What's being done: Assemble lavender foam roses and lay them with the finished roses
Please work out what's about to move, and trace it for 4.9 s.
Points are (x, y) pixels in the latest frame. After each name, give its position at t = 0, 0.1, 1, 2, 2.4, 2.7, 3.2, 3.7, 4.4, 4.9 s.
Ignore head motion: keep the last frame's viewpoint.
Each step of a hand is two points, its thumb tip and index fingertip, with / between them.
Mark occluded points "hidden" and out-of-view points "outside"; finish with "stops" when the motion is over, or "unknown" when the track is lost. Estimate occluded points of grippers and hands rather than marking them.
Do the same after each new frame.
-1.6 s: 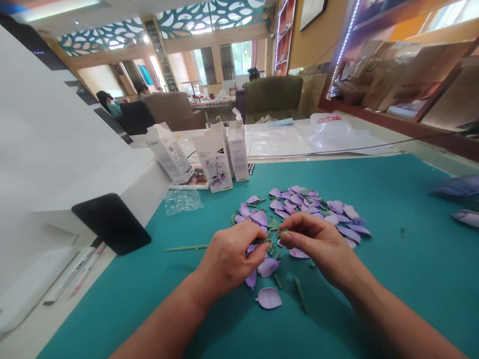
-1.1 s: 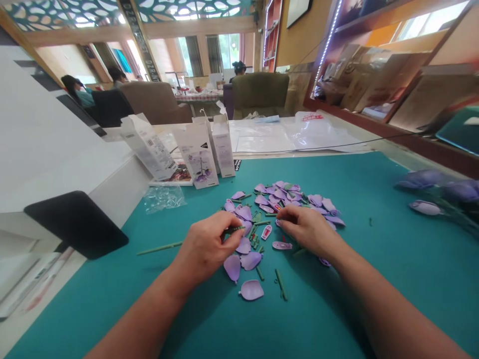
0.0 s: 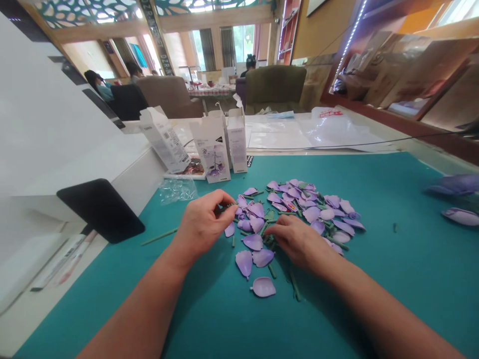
long green flower stem: (191, 223) (191, 224) (206, 233) (221, 237) (222, 237) (225, 238) (236, 233) (235, 234) (245, 235) (244, 233)
short green connector piece: hidden hidden (260, 210) (271, 224) (271, 226) (270, 224) (283, 217) (279, 218) (290, 210) (289, 208)
left hand: (234, 208)/(234, 212) (234, 207)/(234, 211) (253, 222)/(253, 227) (263, 230)/(266, 233) (263, 230)/(264, 236) (266, 229)/(268, 227) (262, 225)/(259, 240) (263, 226)/(262, 235) (266, 227)/(261, 246) (265, 224)/(264, 235)
right hand: (277, 234)/(263, 237) (269, 232)/(260, 235) (265, 220)/(262, 215) (275, 229)/(273, 224) (273, 231)/(271, 227) (273, 227)/(272, 224) (287, 215)/(288, 219) (284, 215)/(284, 217) (295, 205)/(297, 206) (295, 205)/(294, 205)

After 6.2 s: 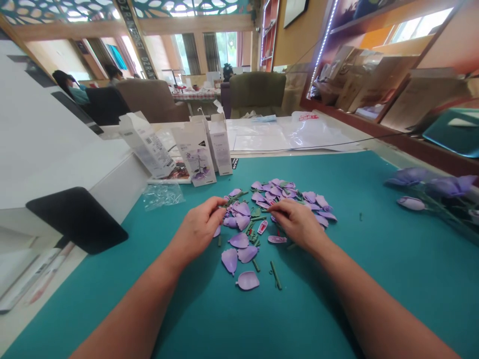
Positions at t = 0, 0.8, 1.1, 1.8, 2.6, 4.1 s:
long green flower stem: (193, 227) (186, 230) (183, 230) (195, 230) (209, 236) (202, 238)
thin green sprig piece: hidden hidden hidden (257, 205) (255, 222) (250, 231)
left hand: (226, 208)/(229, 208) (215, 211)/(220, 209) (213, 210)/(219, 208) (224, 217)/(231, 213) (243, 233)/(251, 226) (241, 237)/(245, 233)
right hand: (274, 212)/(267, 214) (256, 208)/(253, 211) (256, 210)/(253, 214) (261, 214)/(260, 207) (261, 222)/(253, 226) (259, 227)/(252, 233)

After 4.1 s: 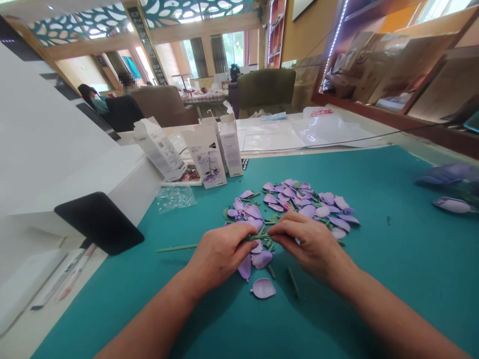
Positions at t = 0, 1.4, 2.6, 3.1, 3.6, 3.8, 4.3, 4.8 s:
long green flower stem: (215, 242) (213, 248) (209, 251) (202, 249) (197, 246) (192, 250) stops
left hand: (255, 242)/(259, 238) (257, 242)/(257, 250) (250, 233)/(257, 229) (239, 223)/(248, 216) (233, 217)/(238, 214) (235, 219)/(241, 219) (234, 221)/(241, 220) (236, 222)/(243, 222)
right hand: (275, 232)/(267, 238) (271, 237)/(266, 244) (330, 207)/(326, 213) (332, 198)/(324, 199) (294, 211)/(288, 214) (274, 210)/(268, 211) (258, 202)/(251, 200) (262, 208)/(259, 206)

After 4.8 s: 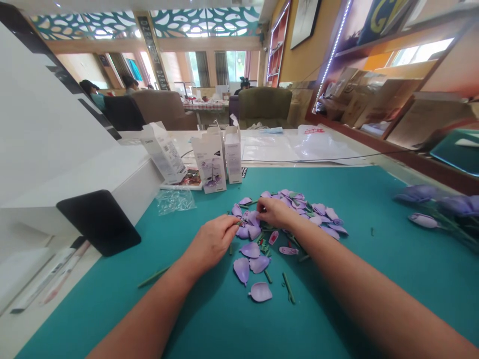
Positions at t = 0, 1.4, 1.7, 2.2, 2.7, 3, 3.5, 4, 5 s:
long green flower stem: (195, 251) (198, 252) (206, 252) (210, 255) (210, 255) (210, 255) (207, 255) (205, 254) (205, 258)
left hand: (238, 226)/(244, 227) (243, 230)/(248, 231) (248, 235)/(253, 236) (251, 239)/(254, 243) (251, 238)/(249, 248) (251, 237)/(248, 248) (249, 238)/(249, 244) (249, 239)/(247, 245) (250, 240)/(252, 247)
right hand: (261, 215)/(257, 213) (267, 220)/(270, 219) (270, 222)/(275, 225) (268, 231)/(272, 236) (269, 234)/(271, 238) (269, 235)/(271, 240) (271, 235)/(271, 244) (270, 237)/(270, 244) (268, 241)/(268, 248)

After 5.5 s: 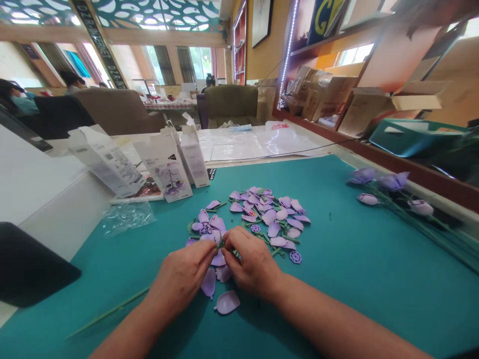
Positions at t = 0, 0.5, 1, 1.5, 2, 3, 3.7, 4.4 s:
long green flower stem: (153, 286) (154, 286) (140, 282) (142, 282) (156, 274) (163, 271) (157, 273) (158, 273)
small green peg: (330, 215) (330, 215) (306, 220) (269, 227) (221, 236) (223, 238) stops
right hand: (229, 249)/(229, 258) (230, 246)/(228, 252) (332, 210)/(330, 208) (317, 210)/(315, 209) (221, 235)/(226, 233) (223, 238)/(228, 241) (222, 243)/(221, 242) (225, 240)/(224, 242)

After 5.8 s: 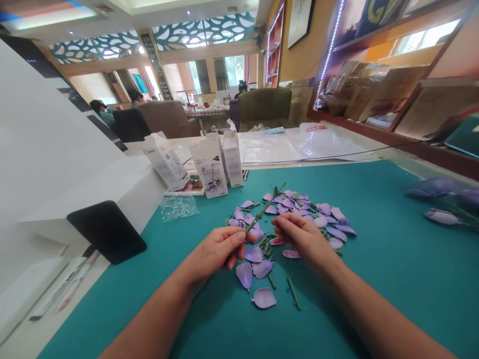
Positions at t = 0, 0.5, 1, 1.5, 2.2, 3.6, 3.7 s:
long green flower stem: (241, 235) (236, 226) (220, 233) (218, 230) (220, 234) (229, 234) (229, 234)
left hand: (249, 233)/(253, 248) (243, 224)/(246, 219) (227, 215)/(230, 208) (226, 217)/(229, 209) (227, 216)/(231, 210) (238, 219)/(240, 214) (239, 219)/(241, 214)
right hand: (276, 218)/(273, 225) (286, 213)/(285, 217) (291, 210)/(290, 213) (307, 205)/(300, 206) (294, 200)/(286, 201) (320, 219)/(306, 222) (321, 219)/(308, 223)

